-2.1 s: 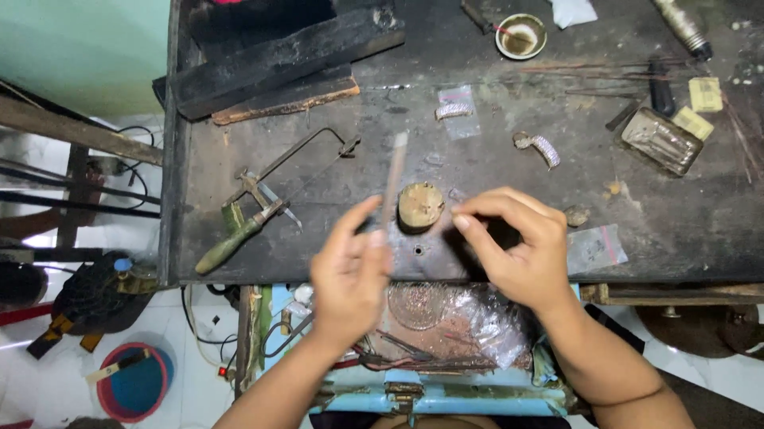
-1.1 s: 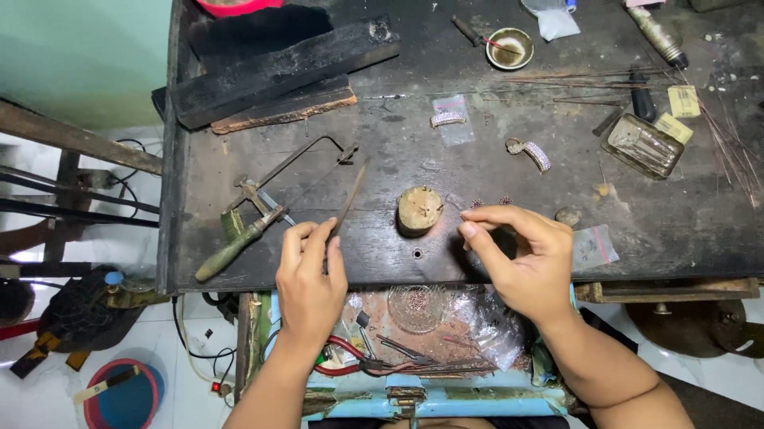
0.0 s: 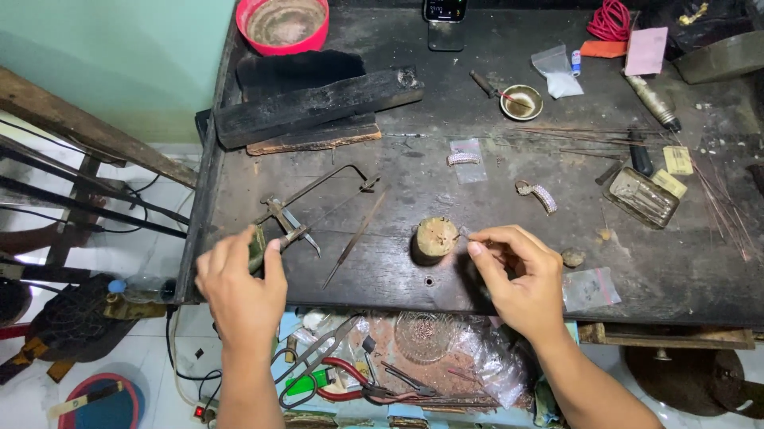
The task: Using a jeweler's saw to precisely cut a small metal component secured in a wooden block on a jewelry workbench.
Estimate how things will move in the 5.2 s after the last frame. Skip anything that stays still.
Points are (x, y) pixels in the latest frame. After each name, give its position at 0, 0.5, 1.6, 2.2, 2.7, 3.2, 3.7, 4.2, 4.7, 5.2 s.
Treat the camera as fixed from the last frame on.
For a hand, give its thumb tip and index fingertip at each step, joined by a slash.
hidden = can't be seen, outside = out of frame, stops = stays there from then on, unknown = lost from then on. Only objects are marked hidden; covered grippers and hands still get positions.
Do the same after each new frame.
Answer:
jeweler's saw with green handle: (298, 218) (299, 207) (446, 286) (444, 284) (443, 280) (430, 277) (437, 265) (442, 265) (425, 298) (427, 291)
tiny metal jewelry component: (464, 234) (458, 235) (450, 222) (448, 221) (449, 220) (454, 235) stops
left hand: (271, 244)/(252, 228) (281, 247)/(273, 237) (402, 344)/(409, 305) (408, 348)/(416, 311) (410, 344)/(417, 301) (408, 333)/(416, 310) (417, 318)/(420, 289) (423, 316)/(425, 286) (414, 345)/(418, 309) (417, 340)/(420, 303)
right hand: (476, 245)/(473, 245) (468, 245)/(464, 239) (462, 228)/(460, 228) (465, 228)/(468, 232) (466, 226)/(461, 227) (467, 240)/(463, 239) stops

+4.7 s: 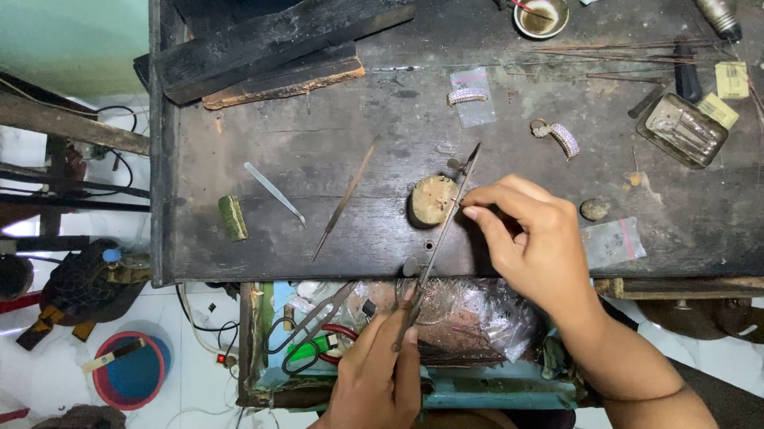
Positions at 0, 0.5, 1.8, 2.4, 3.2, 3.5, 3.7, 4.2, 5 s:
jeweler's saw with green handle: (427, 269) (430, 262) (436, 256) (453, 221) (452, 216) (453, 215) (437, 251) (446, 233) (452, 221)
left hand: (416, 328)/(420, 285) (419, 323)/(421, 280) (420, 323)/(420, 281) (422, 301)/(423, 275) (422, 300)/(427, 252) (419, 299)/(426, 259) (415, 323)/(417, 274) (415, 301)/(416, 272) (411, 303)/(421, 255)

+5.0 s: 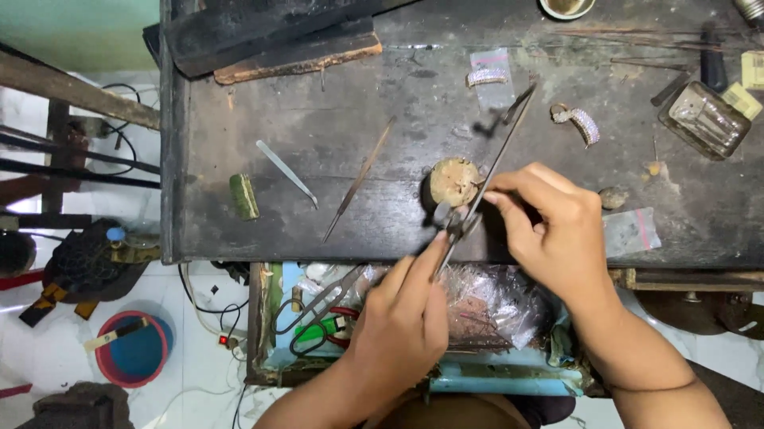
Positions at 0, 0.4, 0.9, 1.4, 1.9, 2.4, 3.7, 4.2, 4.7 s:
jeweler's saw with green handle: (473, 205) (465, 221) (456, 232) (457, 227) (382, 224) (389, 221) (464, 241) stops
tiny metal jewelry component: (481, 187) (480, 187) (480, 188) (479, 189) (460, 221) (450, 214) (474, 167) stops
left hand: (428, 286)/(439, 238) (430, 296)/(438, 249) (433, 296)/(438, 251) (429, 293)/(435, 259) (390, 283)/(385, 262) (392, 282)/(390, 258) (428, 319)/(431, 270) stops
right hand: (492, 189)/(489, 195) (491, 190)/(488, 195) (490, 191)/(487, 194) (490, 191)/(488, 195) (471, 223)/(476, 225) (458, 218)/(468, 232) (497, 173)/(494, 176) stops

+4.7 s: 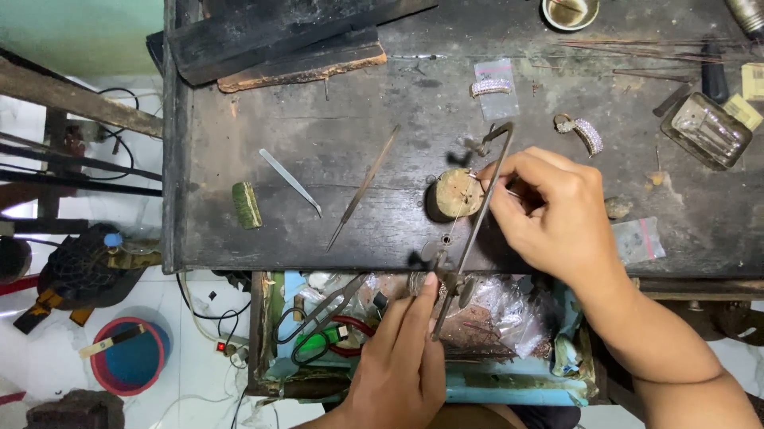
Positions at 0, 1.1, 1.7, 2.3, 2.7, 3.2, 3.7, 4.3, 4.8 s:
jeweler's saw with green handle: (466, 248) (468, 225) (478, 215) (477, 221) (465, 236) (482, 206) (479, 207) (459, 252) (470, 229)
tiny metal jewelry component: (479, 176) (484, 197) stops
left hand: (432, 329)/(434, 277) (435, 296)/(445, 249) (439, 293)/(450, 246) (442, 299)/(447, 253) (442, 305)/(442, 260) (445, 291)/(449, 246) (446, 296)/(449, 246) (440, 327)/(439, 275) (441, 306)/(444, 255)
right hand: (503, 183)/(493, 186) (497, 200)/(492, 201) stops

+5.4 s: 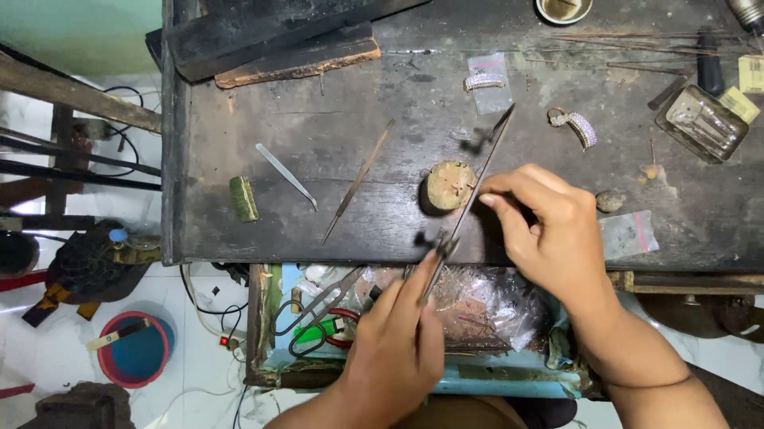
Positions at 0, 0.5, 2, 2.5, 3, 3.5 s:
jeweler's saw with green handle: (457, 226) (458, 232) (445, 237) (446, 248) (458, 219) (443, 246)
left hand: (429, 305)/(434, 254) (431, 299)/(435, 252) (426, 307)/(437, 283) (423, 314)/(421, 276) (426, 292)/(434, 249) (423, 306)/(425, 264)

